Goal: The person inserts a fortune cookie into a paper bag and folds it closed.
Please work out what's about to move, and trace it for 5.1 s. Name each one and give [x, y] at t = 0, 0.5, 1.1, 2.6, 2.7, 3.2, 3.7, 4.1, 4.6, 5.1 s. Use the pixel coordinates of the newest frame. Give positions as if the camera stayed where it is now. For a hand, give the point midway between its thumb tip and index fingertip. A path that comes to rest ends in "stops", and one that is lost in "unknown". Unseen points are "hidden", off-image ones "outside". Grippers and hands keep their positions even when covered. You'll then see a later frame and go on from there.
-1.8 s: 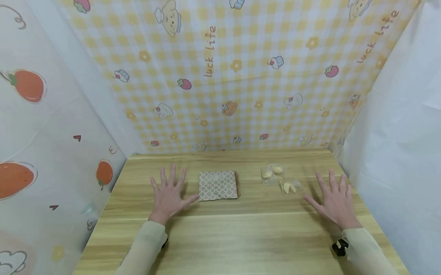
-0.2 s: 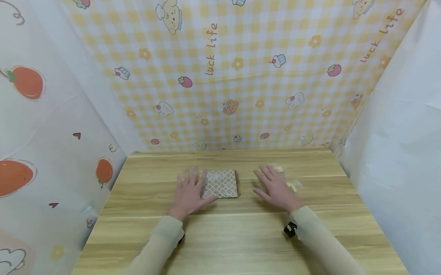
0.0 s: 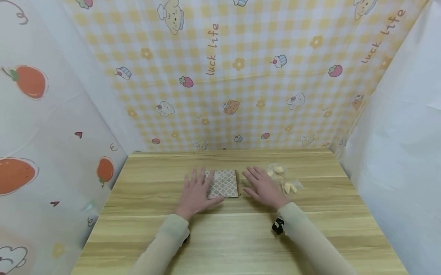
left hand: [215, 185] [224, 190] unknown
right hand: [242, 181] [234, 185] [234, 189] stops

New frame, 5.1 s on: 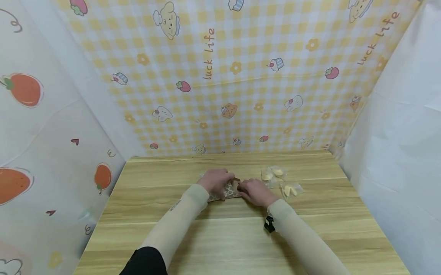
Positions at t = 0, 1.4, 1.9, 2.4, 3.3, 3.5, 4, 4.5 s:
wrapped fortune cookie: [267, 176] [266, 177] [264, 177] [261, 179] [246, 183] [240, 184] [237, 186] [236, 186]
right hand: [236, 193] [263, 178] [265, 184] [263, 186] [247, 187] [242, 188] [234, 187] [232, 189]

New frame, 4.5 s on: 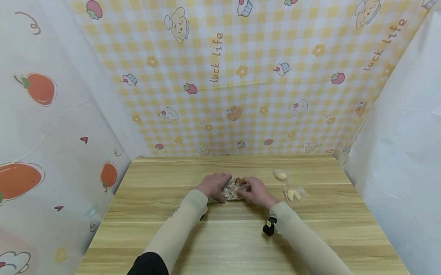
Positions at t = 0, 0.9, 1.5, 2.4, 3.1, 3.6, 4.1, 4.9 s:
right hand: [235, 191] [233, 188] [234, 189] [232, 190] [232, 192] [230, 194] stops

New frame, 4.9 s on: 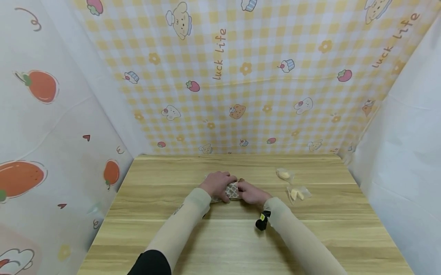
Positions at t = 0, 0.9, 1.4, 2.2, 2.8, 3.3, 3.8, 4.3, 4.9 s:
wrapped fortune cookie: [296, 194] [296, 194] [296, 194] [292, 196] [279, 192] [261, 189] [250, 188] [242, 187] [242, 187]
right hand: [230, 195] [257, 186] [293, 188] [290, 197] [276, 193] [258, 189] [247, 188] [240, 187] [240, 188]

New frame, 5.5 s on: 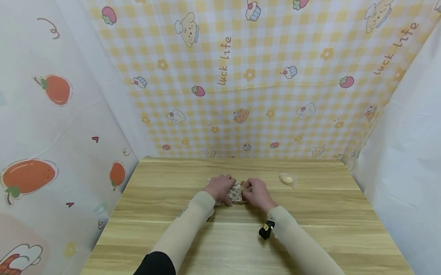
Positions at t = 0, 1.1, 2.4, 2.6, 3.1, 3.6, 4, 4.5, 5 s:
right hand: [243, 193] [241, 196] [239, 196] [235, 195] [234, 196] [232, 196] [232, 195] [237, 190] [254, 185]

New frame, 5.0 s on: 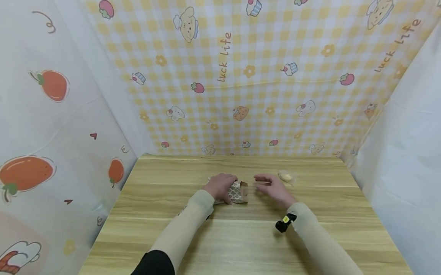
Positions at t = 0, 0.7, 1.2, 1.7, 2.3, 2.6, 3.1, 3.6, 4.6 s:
wrapped fortune cookie: [287, 177] [287, 177] [284, 176] [278, 179] [270, 181] [260, 184] [247, 191] [246, 191] [243, 190]
right hand: [254, 182] [281, 171] [282, 177] [277, 176] [267, 181] [257, 185] [243, 192] [244, 188] [240, 192]

